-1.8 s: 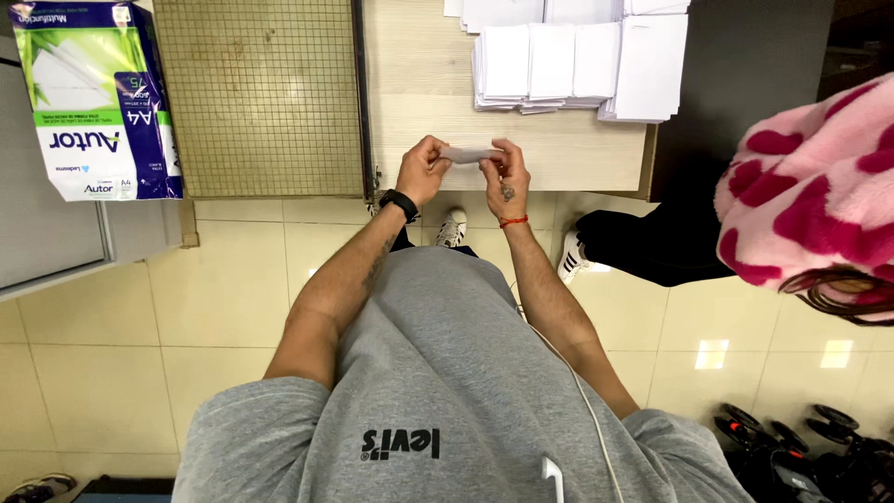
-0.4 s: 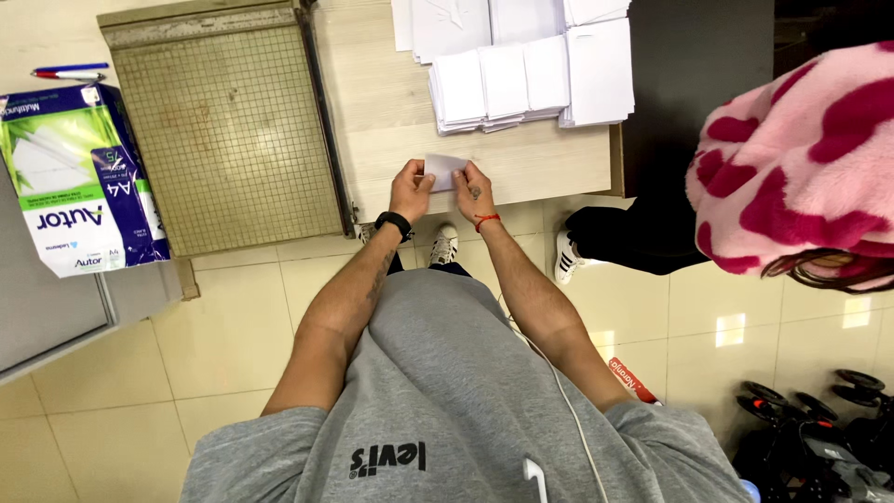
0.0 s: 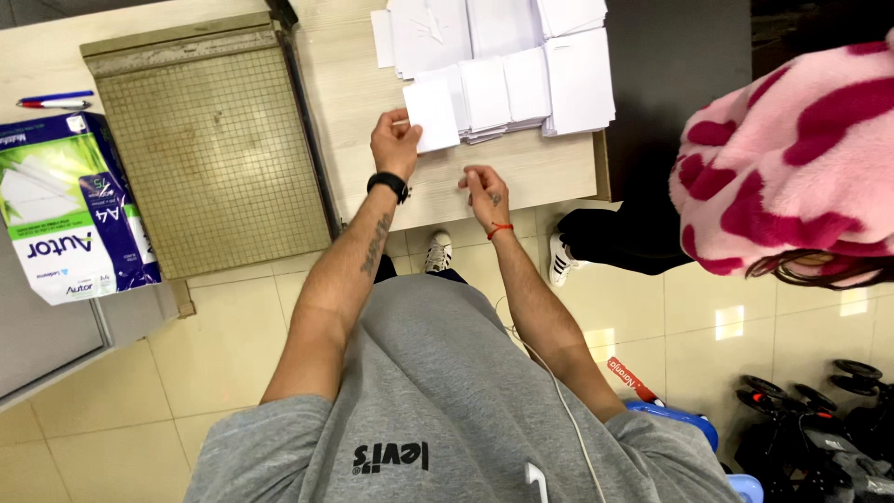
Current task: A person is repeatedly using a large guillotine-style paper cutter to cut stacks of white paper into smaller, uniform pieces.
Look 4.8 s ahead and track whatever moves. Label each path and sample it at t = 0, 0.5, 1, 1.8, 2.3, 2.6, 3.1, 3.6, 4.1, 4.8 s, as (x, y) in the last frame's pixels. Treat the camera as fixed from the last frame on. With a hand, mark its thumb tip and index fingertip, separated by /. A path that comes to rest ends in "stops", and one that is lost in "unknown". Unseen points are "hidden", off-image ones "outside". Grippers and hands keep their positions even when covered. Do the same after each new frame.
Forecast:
small stack of cut white paper: (432, 115) (442, 93) (455, 97) stops
bunch of white paper sheets: (570, 14) (570, 14) (570, 14) (570, 14) (570, 14) outside (527, 13) (433, 71) (430, 86) (438, 87)
left hand: (417, 126)/(409, 113) (433, 105)/(419, 92) (422, 133)/(412, 113) (439, 221)/(436, 207) (453, 190)/(443, 185) (460, 186)/(450, 183) (494, 94)/(460, 65) (473, 81)/(466, 54) (456, 84)/(454, 56) (457, 84)/(461, 56)
right hand: (470, 170)/(464, 168) (471, 200)/(465, 199) (480, 214)/(474, 219) (546, 171)/(539, 174) (612, 4)/(628, 4) (605, 5)/(625, 11) (562, 27)/(574, 38) (578, 37)/(575, 42) (606, 10)/(625, 18) outside

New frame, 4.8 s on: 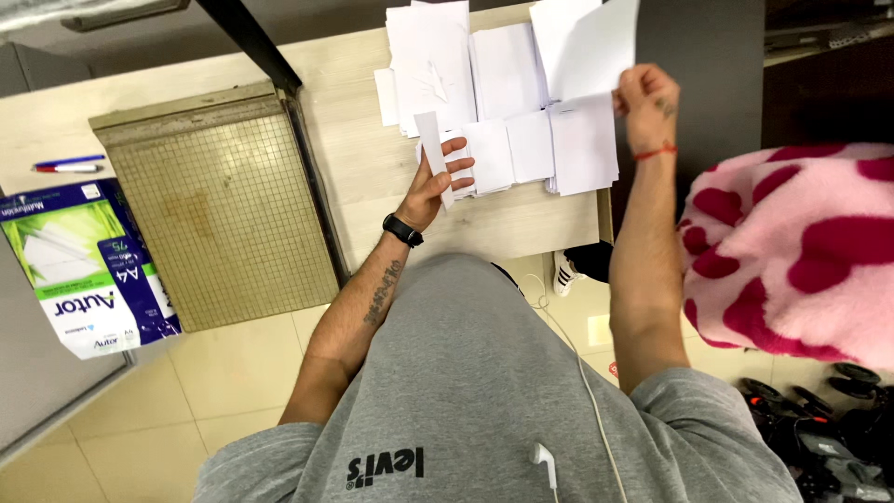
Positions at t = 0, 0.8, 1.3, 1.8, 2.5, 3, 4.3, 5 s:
bunch of white paper sheets: (433, 154) (440, 166) (430, 171) (424, 170) (400, 175) (410, 174) (436, 192) (406, 279)
left hand: (448, 176)/(454, 136) (419, 184)/(468, 148) (396, 193)/(473, 151) (379, 174)/(460, 148) (373, 184)/(425, 155) (392, 182)/(439, 157) (416, 198)/(472, 190) (401, 290)/(428, 281)
right hand: (622, 72)/(619, 82) (467, 194)/(464, 202) (456, 204)/(458, 210) (422, 263)/(434, 262) (609, 81)/(607, 83) (594, 74)/(609, 80) (450, 223)/(450, 237) (429, 271)/(429, 263)

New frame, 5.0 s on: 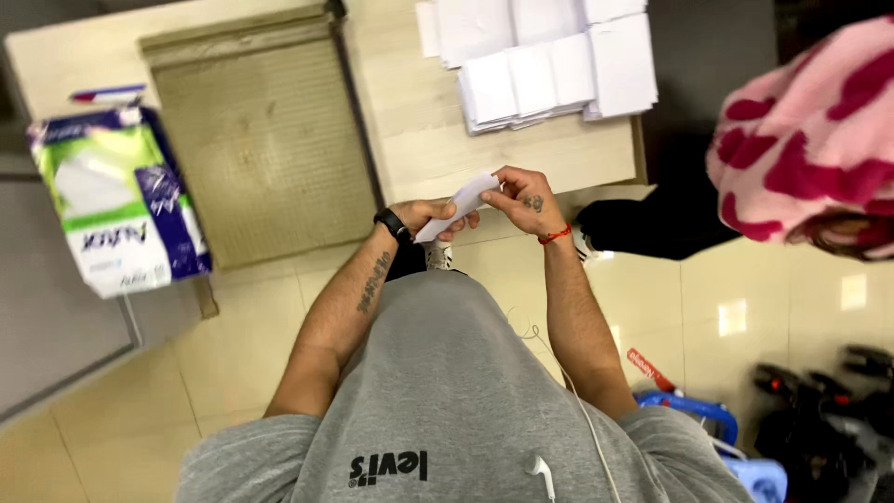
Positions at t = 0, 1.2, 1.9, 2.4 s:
bunch of white paper sheets: (458, 207) (333, 192) (362, 166) (345, 129)
left hand: (459, 208)/(479, 209) (306, 196)/(306, 180) (335, 165)/(314, 143) (313, 135)/(297, 114)
right hand: (484, 192)/(485, 184) (353, 186)/(351, 176) (382, 141)/(385, 144) (370, 106)/(370, 106)

